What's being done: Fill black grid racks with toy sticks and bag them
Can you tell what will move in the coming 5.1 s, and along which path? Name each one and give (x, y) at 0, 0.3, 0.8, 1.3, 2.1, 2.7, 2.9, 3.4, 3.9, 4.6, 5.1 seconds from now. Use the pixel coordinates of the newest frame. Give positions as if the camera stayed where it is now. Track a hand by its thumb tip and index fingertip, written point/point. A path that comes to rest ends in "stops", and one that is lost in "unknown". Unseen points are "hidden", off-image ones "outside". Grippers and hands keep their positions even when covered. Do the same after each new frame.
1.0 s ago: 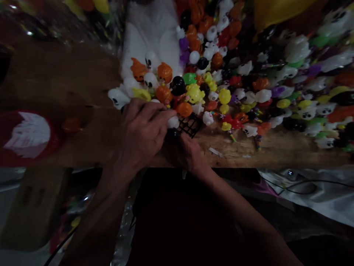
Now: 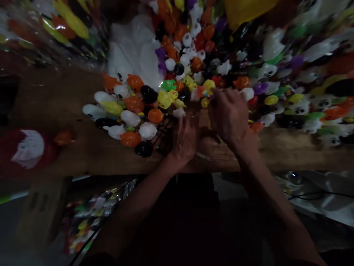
red-headed toy stick: (202, 92) (208, 123) (189, 147) (187, 150) (163, 132) (163, 135) (160, 135) (152, 135) (149, 138) stops
white bunny toy: hidden (190, 136) (194, 158) (183, 159) (156, 163) (131, 167) (123, 171) (155, 167) (180, 183) (172, 155) hidden
left hand: (195, 128)/(196, 117) (194, 135)/(198, 129) (203, 145)/(202, 143) (200, 158)/(195, 143) (149, 167)/(156, 164) (145, 156)/(138, 145) (140, 159)/(132, 147) (164, 154)/(162, 128) (189, 169)/(190, 147) (173, 149)/(180, 142) (178, 134)/(184, 127)
right hand: (208, 103)/(207, 90) (237, 121)/(239, 123) (204, 152)/(203, 146) (199, 159)/(192, 160) (165, 139)/(165, 141) (163, 140)/(163, 138) (161, 140)/(159, 139) (159, 150)/(158, 141) (206, 139)/(200, 131) (219, 107)/(215, 108) (217, 109)/(215, 108)

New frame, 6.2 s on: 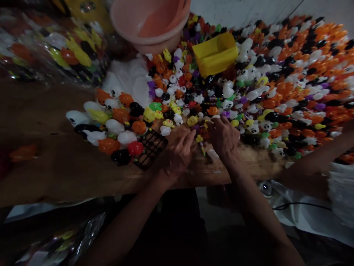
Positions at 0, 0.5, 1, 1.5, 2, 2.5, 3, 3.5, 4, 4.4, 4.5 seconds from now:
white skull toy stick: hidden hidden hidden (196, 82) (164, 139) (153, 125) (148, 128) (146, 129) (150, 130) (144, 134) (143, 135)
yellow Pikachu toy head: hidden hidden (181, 127) (184, 129) (151, 179) (141, 172) (145, 174) (148, 171) (151, 171) stops
white bunny toy: hidden (170, 148) (176, 148) (184, 147) (150, 199) (141, 193) (146, 196) (148, 191) (144, 183) hidden hidden
left hand: (191, 146)/(193, 132) (179, 141)/(176, 132) (188, 129)/(185, 124) (189, 130)/(190, 128) (162, 178)/(159, 164) (148, 174)/(151, 165) (153, 177)/(156, 167) (155, 173)/(158, 165) (159, 174)/(161, 165) stops
right hand: (206, 122)/(205, 125) (175, 110)/(176, 106) (197, 109)/(200, 118) (208, 92)/(206, 87) (168, 147)/(167, 151) (152, 139)/(157, 145) (152, 140)/(155, 143) (152, 142)/(151, 143) (148, 140)/(151, 141) (148, 142)/(150, 145) (148, 142)/(149, 145)

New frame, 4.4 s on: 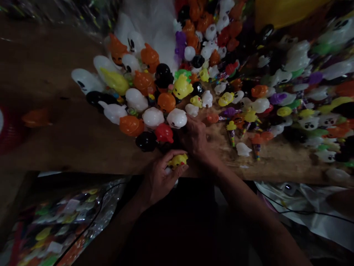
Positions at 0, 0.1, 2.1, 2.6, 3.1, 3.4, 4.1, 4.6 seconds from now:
black grid rack: (176, 138) (176, 138) (176, 128) (154, 134) (151, 136) stops
white skull toy stick: (177, 118) (176, 120) (149, 134) stops
yellow Pikachu toy head: (178, 160) (178, 161) (209, 131) (202, 136) stops
green toy head: (182, 75) (182, 75) (182, 75) (182, 75) (202, 72) (220, 69) (212, 161) (219, 156)
white bunny toy: hidden hidden hidden (166, 154) (179, 146) (188, 140) (209, 186) (214, 173)
left hand: (186, 165)/(185, 156) (185, 165)/(184, 157) (196, 137)/(211, 127) (178, 150)/(188, 139) (192, 123)/(196, 115) (191, 109)/(197, 119) (224, 165)/(215, 154) (226, 150)/(220, 150)

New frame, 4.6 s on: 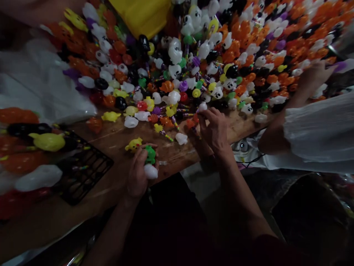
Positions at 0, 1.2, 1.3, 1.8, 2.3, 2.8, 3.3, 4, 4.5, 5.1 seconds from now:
black grid rack: (84, 167) (84, 167) (84, 167) (84, 167) (84, 167) (84, 167) (88, 168) (98, 170) stops
green toy head: (149, 154) (152, 159) (151, 159) (157, 163) (161, 167) (143, 173) (96, 148) (72, 151) (68, 151) (68, 151)
candy stick with black collar: hidden (167, 149) (167, 153) (172, 158) (172, 163) (161, 164) (111, 156) hidden hidden hidden
white bunny toy: (150, 171) (149, 168) (150, 169) (151, 166) hidden hidden hidden hidden hidden (142, 161)
left hand: (147, 148)/(154, 148) (162, 158)/(161, 151) (163, 159)/(161, 152) (168, 165)/(162, 157) (172, 171)/(168, 163) (156, 175)/(149, 156) (104, 186)/(105, 168) (108, 186)/(111, 166) (90, 181)/(107, 166) (140, 162)/(141, 152)
right hand: (200, 116)/(195, 118) (170, 152)/(163, 147) (170, 154)/(165, 150) (178, 159)/(168, 157) (171, 164)/(174, 168) (167, 169)/(163, 169) (108, 163)/(115, 164) (90, 157)/(103, 161) (90, 159)/(91, 157) (140, 170)/(136, 160)

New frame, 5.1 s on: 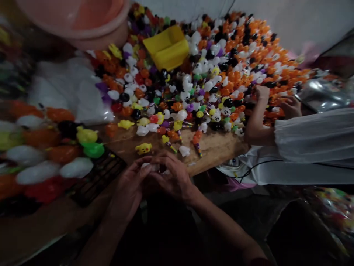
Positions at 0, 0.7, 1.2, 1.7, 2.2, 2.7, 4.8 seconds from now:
black grid rack: (97, 177) (97, 177) (97, 177) (97, 177) (97, 177) (99, 178) (110, 166)
white bunny toy: (147, 168) (160, 152) (157, 141) (149, 145) stops
white ghost stick with green collar: hidden hidden (185, 110) (150, 171) (143, 167) (83, 186) (78, 196)
left hand: (153, 165)/(150, 158) (169, 149)/(162, 146) (164, 143)/(157, 136) (159, 176)/(158, 151) (84, 201)/(84, 191) (92, 199)/(90, 192) (111, 187)/(103, 189)
right hand: (148, 175)/(147, 164) (208, 113)/(205, 114) (188, 125)/(186, 124) (155, 183)/(152, 187) (142, 179)/(142, 181) (87, 195)/(91, 192) (180, 134)/(182, 134)

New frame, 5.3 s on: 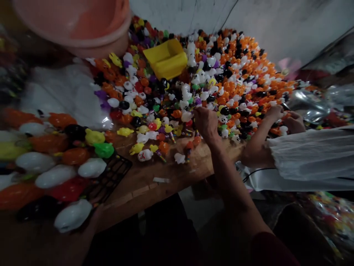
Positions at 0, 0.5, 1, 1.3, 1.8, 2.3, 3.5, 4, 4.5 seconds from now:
white ghost stick with green collar: (186, 92) (185, 91) (163, 140) (145, 179) (125, 179) (111, 176) (103, 183) (120, 168) (83, 244)
right hand: (194, 112)/(191, 114) (176, 106)/(175, 103) (142, 172)/(157, 168) (148, 163)/(148, 161) (142, 172)/(138, 172) (112, 187)/(117, 192) (99, 190)/(110, 190) (108, 190)/(114, 188) (117, 226)/(113, 217)

